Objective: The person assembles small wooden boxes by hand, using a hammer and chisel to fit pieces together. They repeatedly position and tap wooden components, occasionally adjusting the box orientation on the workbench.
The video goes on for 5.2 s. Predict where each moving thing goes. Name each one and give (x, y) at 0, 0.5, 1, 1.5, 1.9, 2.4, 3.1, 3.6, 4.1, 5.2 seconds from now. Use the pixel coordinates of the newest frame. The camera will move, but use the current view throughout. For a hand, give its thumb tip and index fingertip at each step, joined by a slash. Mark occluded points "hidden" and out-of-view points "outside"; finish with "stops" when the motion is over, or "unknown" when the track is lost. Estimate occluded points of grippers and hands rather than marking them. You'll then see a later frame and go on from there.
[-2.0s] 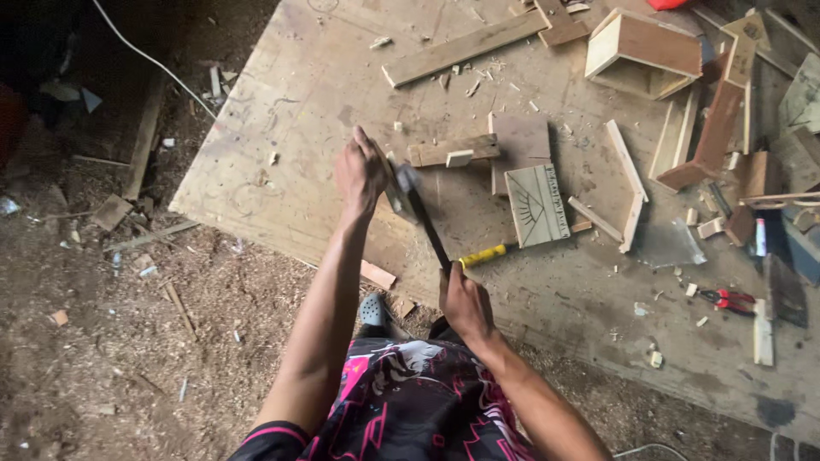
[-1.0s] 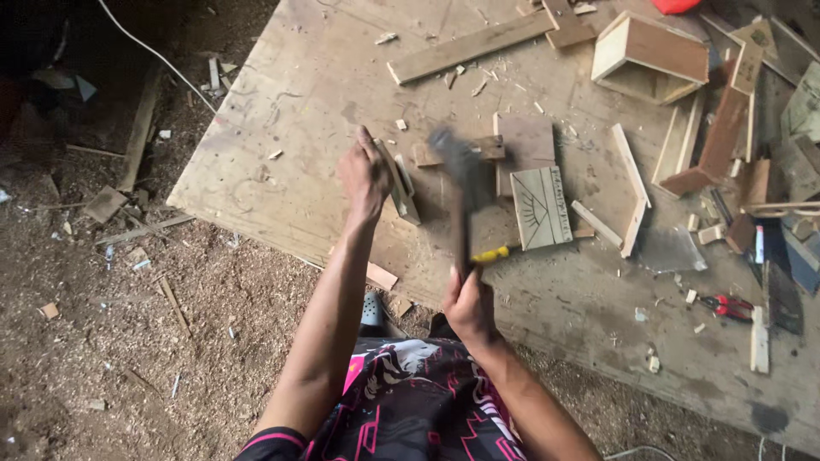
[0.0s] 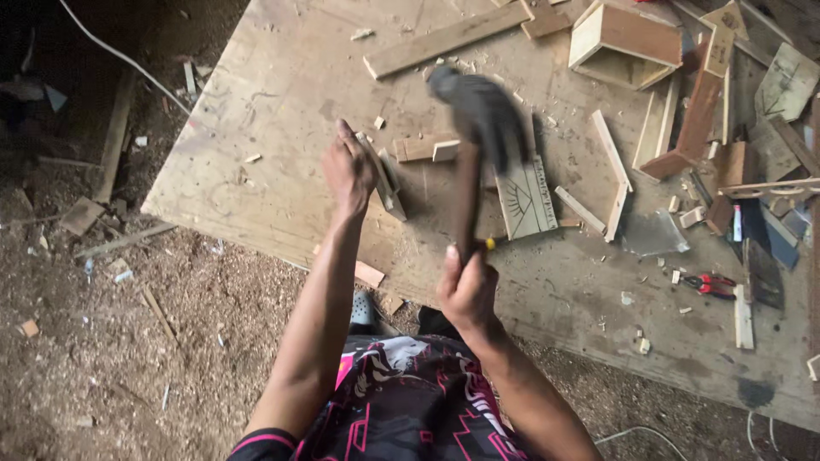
claw hammer with wooden handle: (469, 179) (440, 221) (450, 244) (447, 253) (449, 254) (450, 256) (502, 284) (518, 290) (582, 310) (578, 303)
plain pale rectangular wooden panel: (382, 177) (376, 185) (349, 210) (347, 218) (346, 211) (313, 191) (441, 244) (447, 242) (447, 239) (444, 227)
wooden panel with sun drawing and lettering: (527, 200) (527, 200) (527, 200) (527, 200) (527, 200) (527, 200) (527, 200) (539, 201) (564, 206) (558, 210)
short wooden strip: (389, 170) (409, 191) stops
left hand: (344, 120)/(362, 152) (331, 130)/(348, 160) (313, 200)/(311, 203) (312, 220)/(306, 220) (304, 214)/(303, 206) (280, 215)/(269, 204) (400, 270)/(410, 259) (401, 277)/(434, 250) (416, 280)/(431, 247) (361, 216)/(363, 211)
right hand: (451, 256)/(456, 259) (440, 273)/(448, 273) (453, 290)/(459, 297) (450, 298)/(457, 303) (449, 299)/(455, 301) (451, 302)/(456, 302) (492, 309)/(484, 320) (510, 318)/(507, 332) (568, 332)/(566, 343) (558, 325)/(556, 337)

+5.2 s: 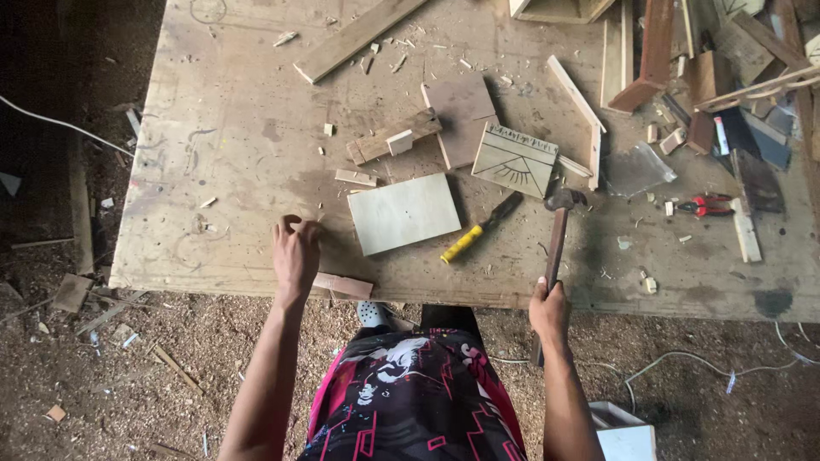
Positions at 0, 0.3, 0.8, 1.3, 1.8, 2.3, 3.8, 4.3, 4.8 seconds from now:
claw hammer with wooden handle: (555, 254) (551, 254) (550, 253) (549, 258) (546, 264) (545, 259) (655, 295) (662, 283) (644, 278)
plain pale rectangular wooden panel: (404, 214) (404, 214) (404, 214) (404, 214) (408, 219) (415, 217) (595, 263) (644, 269) (644, 269)
left hand: (315, 232)/(316, 225) (321, 229)/(312, 220) (317, 224)/(319, 221) (325, 227)/(328, 223) (366, 225)/(364, 216) (406, 258)/(385, 207) (570, 255)/(565, 244) (629, 262)/(634, 243) (613, 255)/(606, 259)
right hand: (541, 281)/(542, 292) (537, 278)/(541, 288) (534, 278)/(535, 289) (531, 279)/(533, 289) (530, 283)/(533, 291) (531, 285)/(532, 293) (646, 318)/(642, 327) (653, 303)/(661, 294) (634, 294)/(648, 292)

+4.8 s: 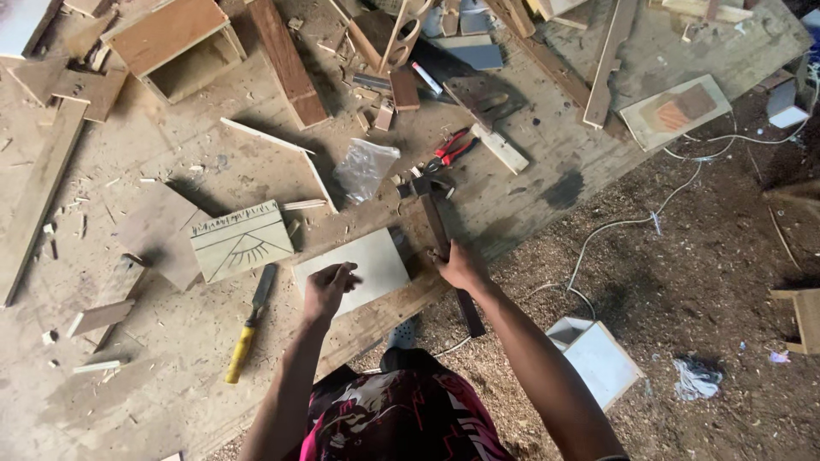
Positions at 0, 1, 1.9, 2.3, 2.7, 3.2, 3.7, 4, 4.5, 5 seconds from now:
claw hammer with wooden handle: (438, 237) (450, 231) (449, 231) (450, 228) (448, 224) (448, 233) (443, 229) (444, 225) (442, 222) (453, 216)
left hand: (347, 265)/(355, 267) (351, 272)/(349, 266) (372, 261)/(371, 255) (359, 260)/(354, 259) (354, 266)/(351, 260) (360, 269)/(356, 267) (367, 268)/(368, 263) (375, 268)/(372, 265) (378, 265)/(376, 256) (426, 231)/(424, 225)
right hand: (435, 258)/(452, 245) (444, 246)/(459, 224) (444, 243)/(458, 223) (445, 243)/(459, 222) (443, 242)/(457, 222) (440, 246)/(455, 226) (438, 244)/(456, 225) (437, 242)/(455, 221) (444, 241)/(456, 226) (460, 236)/(470, 221)

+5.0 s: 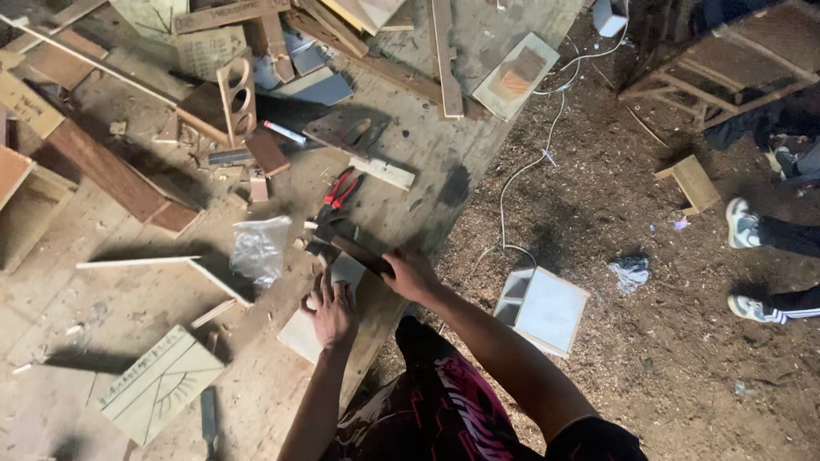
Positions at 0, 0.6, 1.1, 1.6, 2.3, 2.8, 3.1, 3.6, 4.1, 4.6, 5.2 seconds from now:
claw hammer with wooden handle: (369, 259) (378, 251) (382, 253) (384, 259) (376, 248) (378, 243) stops
left hand: (348, 288)/(343, 282) (354, 275)/(352, 273) (339, 290)/(345, 287) (351, 295)/(350, 291) (361, 261)/(358, 253) (359, 251)/(351, 246) stops
right hand: (384, 275)/(387, 256) (388, 267)/(377, 249) (386, 268)/(382, 237) (381, 266)/(377, 241) (381, 256)/(375, 233) (381, 252)/(374, 229) (384, 251)/(377, 229) (385, 251)/(378, 227) (382, 250)/(377, 226) (381, 256)/(377, 225) (383, 258)/(380, 227)

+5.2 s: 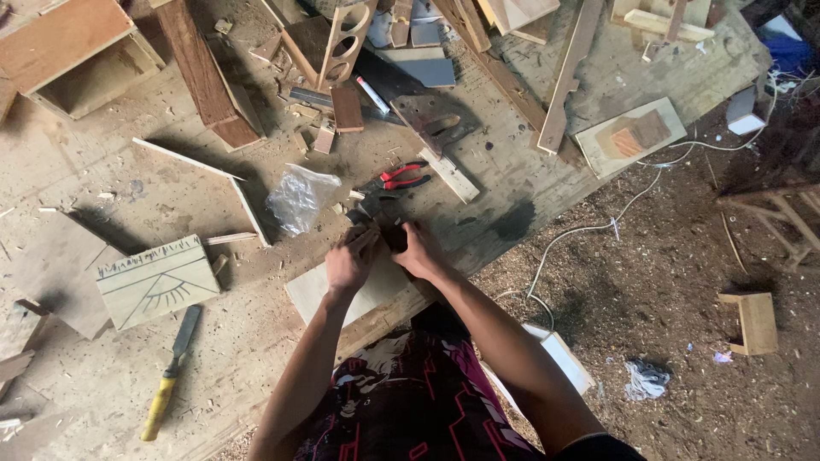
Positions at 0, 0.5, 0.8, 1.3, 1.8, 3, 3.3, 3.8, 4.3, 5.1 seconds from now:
claw hammer with wooden handle: (395, 237) (407, 230) (422, 246) (419, 254) stops
right hand: (395, 256)/(405, 224) (399, 236)/(408, 212) (421, 254)/(427, 235) (417, 264)/(423, 245) (416, 266)/(422, 246) (413, 270)/(420, 258) (411, 262)/(423, 258) stops

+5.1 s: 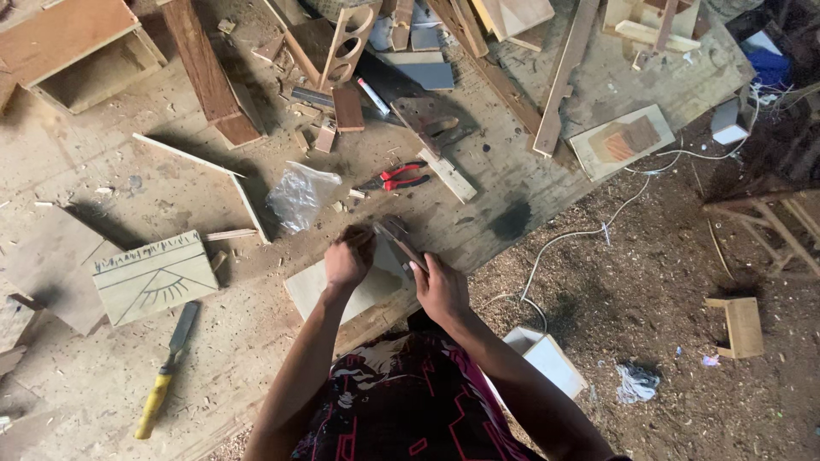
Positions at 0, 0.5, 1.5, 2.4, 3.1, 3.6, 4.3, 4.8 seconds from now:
claw hammer with wooden handle: (414, 255) (412, 259) (410, 259) (410, 260) (413, 261) (419, 257) (440, 259) (436, 268)
plain pale rectangular wooden panel: (346, 279) (346, 279) (346, 279) (346, 279) (346, 279) (349, 280) (285, 275) (255, 325)
left hand: (372, 239)/(373, 233) (371, 241)/(373, 234) (372, 244)/(371, 238) (372, 245)/(372, 239) (376, 245)/(376, 237) (363, 319)/(356, 255) (326, 297)/(271, 258) (301, 335)/(242, 308)
right hand: (414, 265)/(425, 255) (412, 268)/(423, 257) (408, 268)/(420, 260) (409, 272)/(419, 264) (411, 273)/(422, 264) (417, 266)/(428, 268) (435, 268)/(446, 274) (432, 277)/(440, 280)

